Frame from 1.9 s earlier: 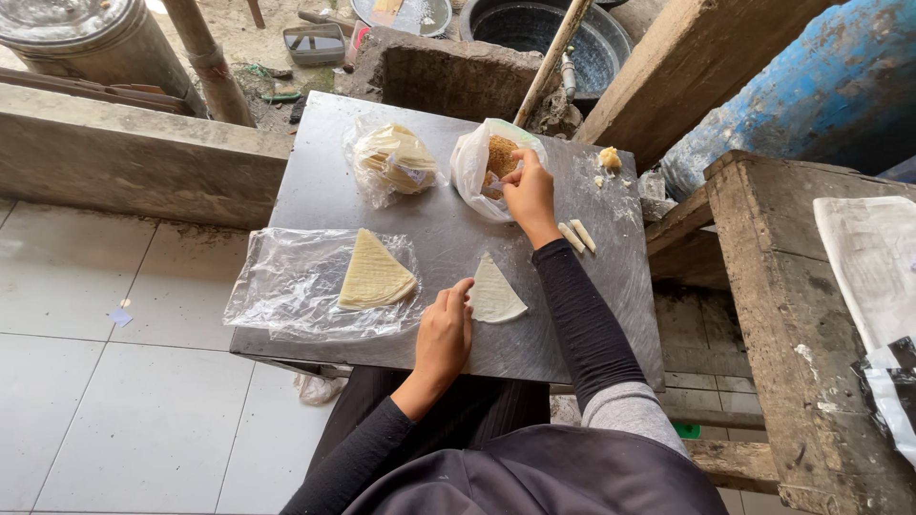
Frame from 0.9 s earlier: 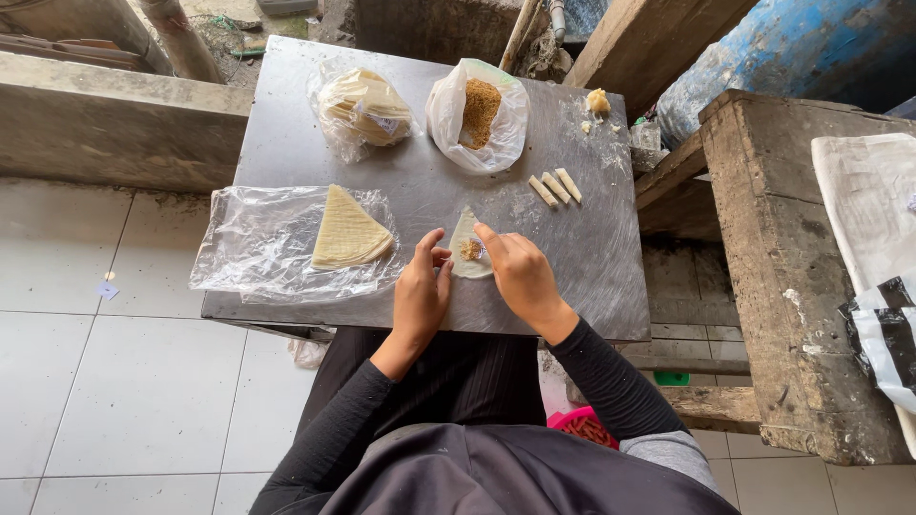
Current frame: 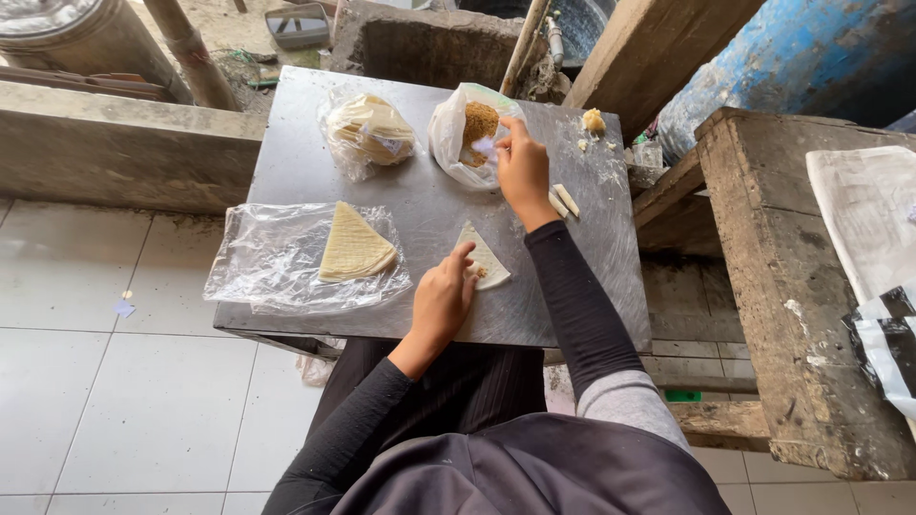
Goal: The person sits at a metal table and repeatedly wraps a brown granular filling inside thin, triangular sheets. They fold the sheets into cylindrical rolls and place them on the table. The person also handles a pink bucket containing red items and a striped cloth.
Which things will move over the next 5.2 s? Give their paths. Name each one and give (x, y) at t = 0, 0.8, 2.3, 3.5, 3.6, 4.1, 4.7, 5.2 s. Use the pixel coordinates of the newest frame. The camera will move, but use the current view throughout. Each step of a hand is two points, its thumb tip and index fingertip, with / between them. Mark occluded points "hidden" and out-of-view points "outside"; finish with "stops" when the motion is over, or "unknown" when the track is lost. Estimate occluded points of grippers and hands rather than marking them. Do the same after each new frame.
thin pastry wrapper: (484, 260) (474, 253) (472, 249) (469, 239) (469, 241) (471, 240) (468, 207) (513, 180)
left hand: (473, 276)/(468, 242) (473, 282)/(473, 241) (474, 264)/(473, 236) (464, 252)/(460, 226) (462, 248)/(461, 228) (464, 240)/(464, 224) (460, 201)/(434, 161) (411, 223)/(396, 191)
right hand: (500, 147)/(503, 118) (486, 268)/(500, 238) (480, 261)/(482, 227) (475, 250)/(478, 220) (476, 249)/(477, 221) (475, 239)/(484, 215) (470, 191)/(493, 168) (520, 178)/(520, 165)

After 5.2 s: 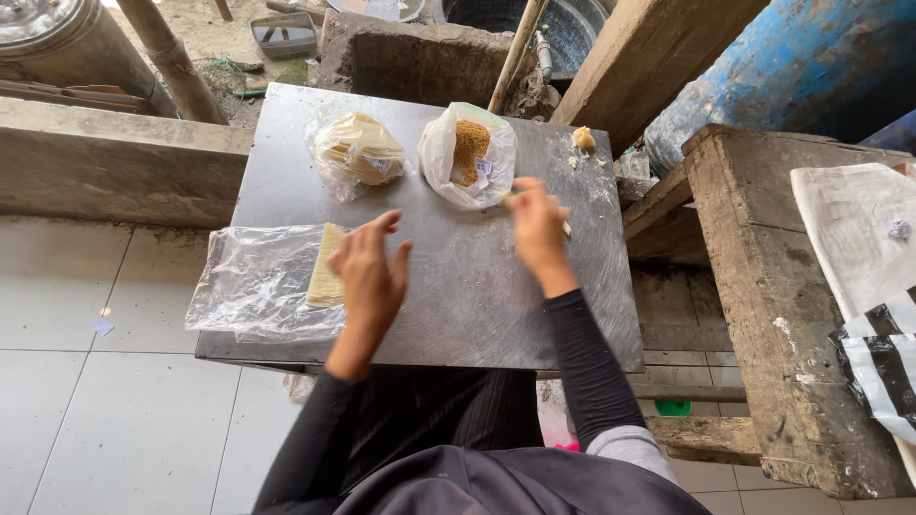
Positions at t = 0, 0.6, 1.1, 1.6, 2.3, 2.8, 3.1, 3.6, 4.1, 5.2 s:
thin pastry wrapper: (511, 202) (571, 222) stops
white plastic bag of brown filling: (468, 154) (468, 154) (468, 154) (468, 154) (468, 154) (468, 154) (468, 154) (468, 154) (468, 154) (477, 180)
left hand: (409, 247)/(393, 215) (373, 294)/(362, 266) (362, 288)/(357, 265) (359, 291)/(337, 266) (371, 269)/(361, 253) (373, 279)/(353, 251) (377, 277)/(351, 252) (387, 257)/(359, 227) (416, 256)/(387, 211) (436, 201)/(402, 175)
right hand: (518, 201)/(518, 187) (575, 218)/(581, 201) (594, 305)/(606, 288) (613, 331)/(628, 314) (606, 333)/(622, 318) (595, 317)/(620, 296) (585, 308)/(610, 281) (582, 310)/(608, 291) (490, 205)/(516, 180) (509, 216)/(533, 200)

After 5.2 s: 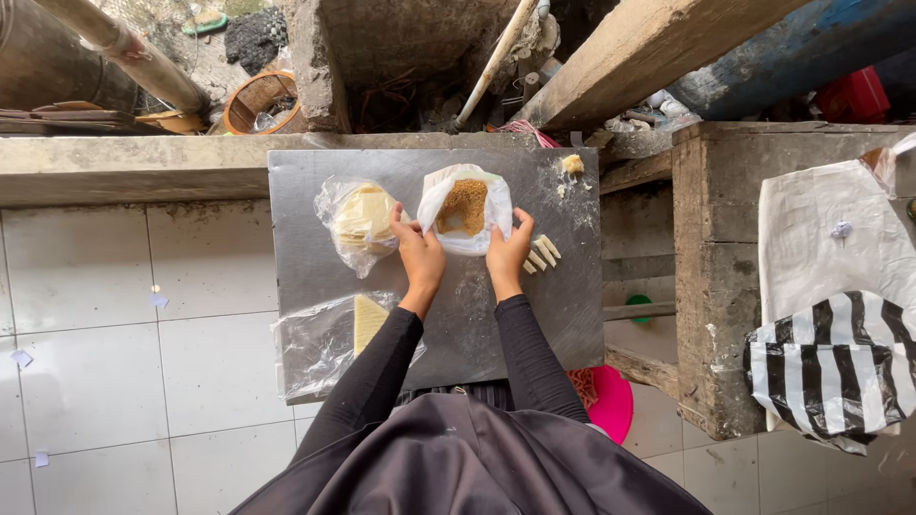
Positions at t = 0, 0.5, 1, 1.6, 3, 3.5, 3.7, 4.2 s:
thin pastry wrapper: (368, 320) (368, 320) (371, 309) (382, 314) (460, 299) stops
left hand: (428, 227)/(395, 203) (432, 236)/(407, 210) (385, 323)/(379, 305) (367, 342)/(370, 321) (452, 332)/(463, 317) (448, 337)/(459, 318) (447, 336)/(459, 317) (448, 331)/(455, 308)
right hand: (493, 224)/(515, 206) (504, 231)/(525, 214) (527, 317)/(546, 295) (528, 322)/(543, 298) (584, 228)/(577, 197) (586, 197)/(565, 183) (589, 195)/(577, 179) (485, 283)/(453, 267)

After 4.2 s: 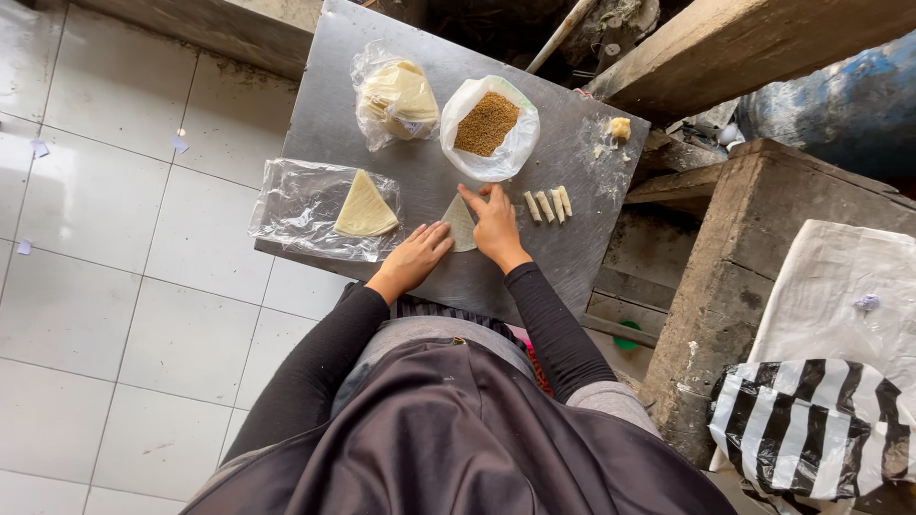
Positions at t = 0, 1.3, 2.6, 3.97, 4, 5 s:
left hand: (435, 255)/(449, 236) (433, 258)/(454, 243) (426, 258)/(443, 238) (425, 258)/(444, 238) (425, 258)/(443, 238) (426, 242)/(423, 215)
right hand: (486, 217)/(461, 189) (477, 238)/(460, 207) (480, 234)/(464, 205) (485, 229)/(468, 199) (486, 228)/(469, 199) (491, 242)/(500, 216)

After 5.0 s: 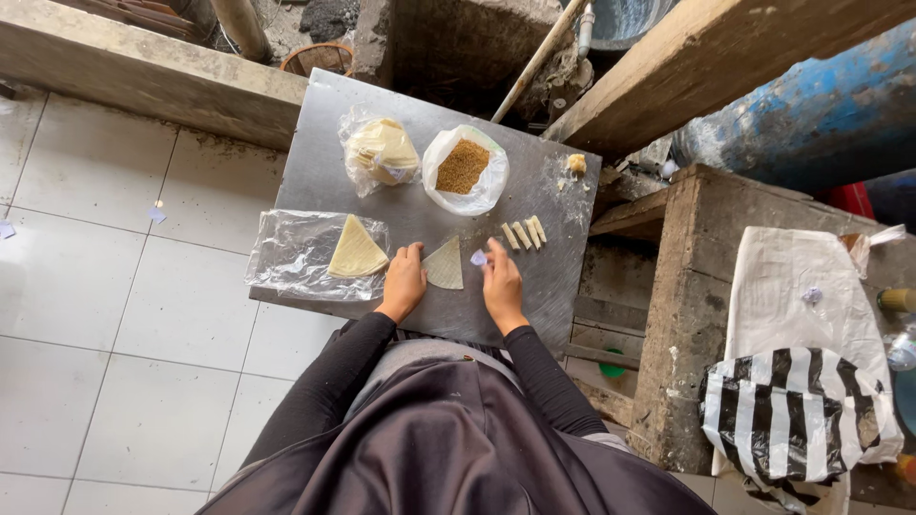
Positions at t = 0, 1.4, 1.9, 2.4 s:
small lilac scoop: (478, 259) (476, 227) (445, 262) (443, 259)
right hand: (485, 262)/(491, 237) (487, 232)/(500, 205) (455, 266)/(454, 240) (457, 261)/(452, 240)

